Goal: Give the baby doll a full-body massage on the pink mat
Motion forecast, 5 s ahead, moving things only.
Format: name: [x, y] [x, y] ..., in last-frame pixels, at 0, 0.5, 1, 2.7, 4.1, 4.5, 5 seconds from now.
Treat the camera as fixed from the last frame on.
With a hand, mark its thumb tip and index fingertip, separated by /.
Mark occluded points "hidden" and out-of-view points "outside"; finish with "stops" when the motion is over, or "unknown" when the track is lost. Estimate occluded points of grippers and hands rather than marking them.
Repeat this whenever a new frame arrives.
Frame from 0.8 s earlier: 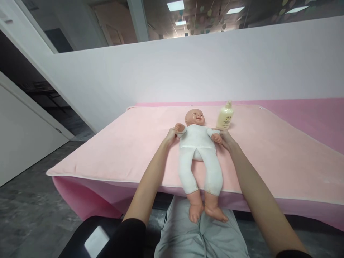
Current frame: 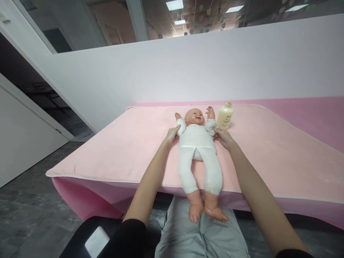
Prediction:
left hand: [181, 125]/[182, 129] [183, 125]/[182, 131] [184, 134]/[184, 130] [183, 126]/[182, 131] unknown
right hand: [212, 129]/[213, 131] [209, 128]/[211, 131] [211, 133]/[212, 130] [209, 127]/[211, 131] [214, 133]/[211, 130] [216, 135]/[213, 131] [225, 131]/[229, 128]

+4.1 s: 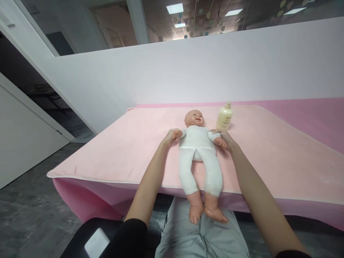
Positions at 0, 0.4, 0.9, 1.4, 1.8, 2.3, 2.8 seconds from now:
right hand: [214, 134]/[211, 131] [216, 136]/[213, 132] [225, 132]/[228, 129] [237, 132]/[240, 128] [241, 128]/[243, 125] [239, 101]/[232, 103] [223, 98]/[220, 104]

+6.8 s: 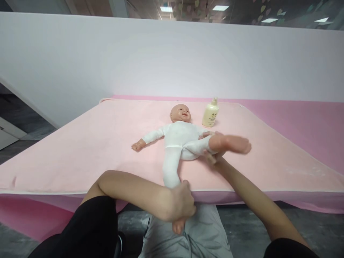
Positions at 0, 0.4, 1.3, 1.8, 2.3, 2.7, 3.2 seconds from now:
right hand: [199, 147]/[199, 142] [191, 174]/[185, 172] [204, 138]/[208, 135] [218, 127]/[220, 115] [194, 133]/[192, 123] [189, 137]/[189, 125] [180, 130]/[185, 128]

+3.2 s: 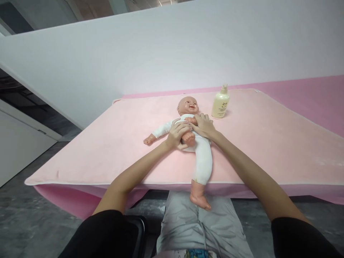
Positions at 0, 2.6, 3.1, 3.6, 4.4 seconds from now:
left hand: [191, 144]/[192, 131] [195, 174]/[199, 175] [183, 149]/[181, 149] [184, 141]/[184, 129] [182, 157]/[183, 146]
right hand: [188, 123]/[193, 121] [233, 115]/[231, 112] [206, 116]/[215, 106] [204, 125]/[195, 115] [209, 115]/[213, 114]

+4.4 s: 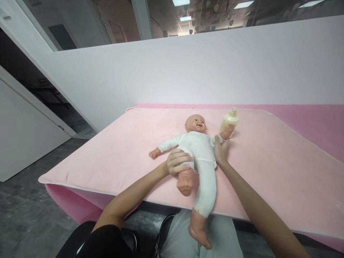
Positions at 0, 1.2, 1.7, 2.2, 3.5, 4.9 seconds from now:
right hand: [217, 137]/[220, 136] [208, 142]/[205, 133] [209, 143]/[206, 135] [208, 141]/[210, 134] [210, 145]/[204, 134] [224, 136]/[225, 134]

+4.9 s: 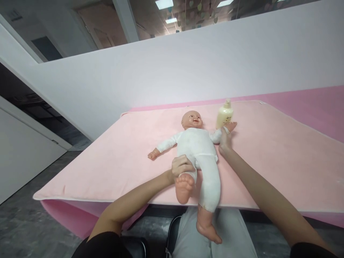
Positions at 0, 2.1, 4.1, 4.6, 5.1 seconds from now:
left hand: [194, 188]/[193, 170] [193, 175]/[189, 165] [192, 151]/[186, 143] [193, 173]/[189, 171] [198, 192]/[198, 194]
right hand: [222, 128]/[222, 127] [211, 131]/[214, 126] [207, 138]/[202, 129] [214, 128]/[216, 128] unknown

